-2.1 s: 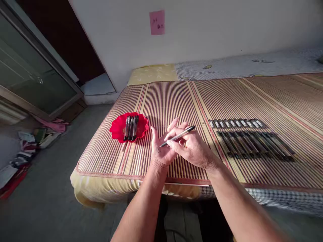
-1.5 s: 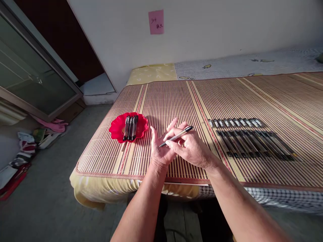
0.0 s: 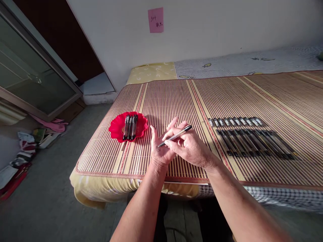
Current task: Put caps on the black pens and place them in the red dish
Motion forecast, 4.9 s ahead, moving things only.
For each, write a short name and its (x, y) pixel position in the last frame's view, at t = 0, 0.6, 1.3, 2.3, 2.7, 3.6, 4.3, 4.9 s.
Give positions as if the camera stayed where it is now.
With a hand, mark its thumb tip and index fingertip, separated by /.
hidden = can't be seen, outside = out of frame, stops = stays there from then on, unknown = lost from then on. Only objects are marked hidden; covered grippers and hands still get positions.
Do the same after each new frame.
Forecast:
black pen: (175, 136) (179, 132) (188, 138) (189, 127) (200, 129) (185, 123) (191, 127) (199, 129)
clear and black pen cap: (210, 122) (210, 122) (210, 122) (210, 122) (206, 123) (196, 125) (204, 113) (217, 106)
left hand: (151, 124)/(178, 118) (151, 123)/(175, 118) (176, 126)/(179, 129) (178, 128)/(174, 131) (192, 135)/(190, 139) (182, 131)/(178, 131) (187, 133)/(183, 133) (192, 137)/(189, 137)
right hand: (166, 141)/(165, 143) (170, 137)/(169, 139) (177, 142)/(190, 147) (190, 129)/(191, 128) (194, 120)/(195, 122) (196, 128)/(194, 127) (198, 117)/(198, 119) (212, 106)/(208, 113)

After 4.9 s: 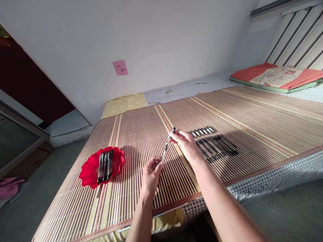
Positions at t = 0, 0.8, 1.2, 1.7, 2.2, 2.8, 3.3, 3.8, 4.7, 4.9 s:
black pen: (164, 155) (160, 157) (154, 155) (101, 164) (100, 166) stops
clear and black pen cap: (172, 133) (161, 143) (154, 143) (101, 155) (101, 159) stops
black pen: (191, 156) (191, 156) (191, 156) (191, 156) (191, 156) (191, 156) (191, 156) (189, 158) (186, 161) (186, 160)
left hand: (165, 161)/(163, 161) (163, 162)/(160, 160) (157, 160)/(156, 160) (103, 172)/(103, 170) (104, 172)/(104, 170) (103, 166)/(103, 169) (152, 157)/(150, 173) (148, 156)/(151, 170) (163, 161)/(161, 170) (164, 162)/(163, 171)
right hand: (169, 133)/(170, 137) (158, 145)/(162, 149) (155, 152)/(157, 152) (155, 157)/(156, 158) (156, 158)/(157, 160) (155, 158)/(156, 161) (156, 157)/(157, 162) (188, 142)/(185, 145) (194, 149)/(191, 153) (194, 148)/(191, 151)

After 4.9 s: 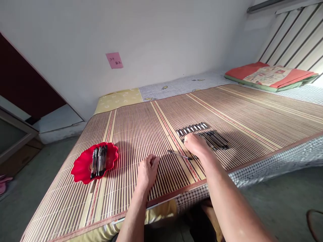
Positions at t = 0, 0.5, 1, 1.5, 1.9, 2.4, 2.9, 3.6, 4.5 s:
black pen: (180, 155) (180, 148) (179, 147) (175, 149) (153, 154) (157, 155) (158, 155) stops
left hand: (159, 156)/(157, 165) (159, 157)/(156, 166) (160, 157)/(157, 166) (159, 157)/(157, 166) (160, 155)/(160, 157) (163, 158)/(160, 160) (163, 158)/(160, 160) (163, 159)/(164, 157) (162, 159)/(164, 157)
right hand: (188, 143)/(185, 146) (188, 144)/(186, 147) (184, 146)/(182, 148) (176, 149)/(173, 149) (152, 149)/(154, 149) (155, 141)/(155, 141) (158, 140)/(157, 143) (184, 119)/(183, 119) (181, 119)/(180, 119)

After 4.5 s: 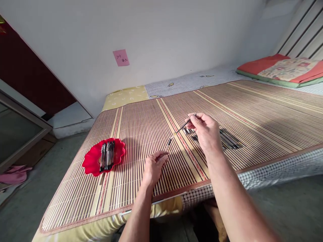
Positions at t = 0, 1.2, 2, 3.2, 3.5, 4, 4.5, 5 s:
black pen: (166, 151) (170, 149) (171, 154) stops
left hand: (168, 156)/(170, 154) (174, 157)/(170, 158) (176, 162)/(168, 163) (176, 161)/(168, 161) (173, 158)/(177, 163) (177, 163)/(168, 163) (172, 157)/(178, 165) (178, 161)/(170, 163)
right hand: (190, 116)/(188, 116) (170, 135)/(166, 137) (169, 134)/(169, 139) (170, 135)/(168, 139) (170, 136)/(169, 139) (168, 137)/(168, 141) (170, 135)/(170, 138) (167, 137)/(168, 140)

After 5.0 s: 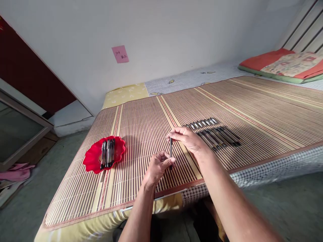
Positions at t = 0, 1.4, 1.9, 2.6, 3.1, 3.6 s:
black pen: (171, 153) (158, 147) (159, 147) (164, 148) stops
clear and black pen cap: hidden hidden (181, 131) (176, 127) (171, 130) (167, 135)
left hand: (178, 159)/(170, 161) (161, 147)/(159, 150) (162, 147)/(159, 151) (169, 151)/(166, 152) stops
right hand: (167, 134)/(168, 138) (179, 133)/(179, 131) (186, 131)/(181, 129) (173, 127)/(175, 127) (171, 131)/(171, 129) (166, 137)/(166, 135)

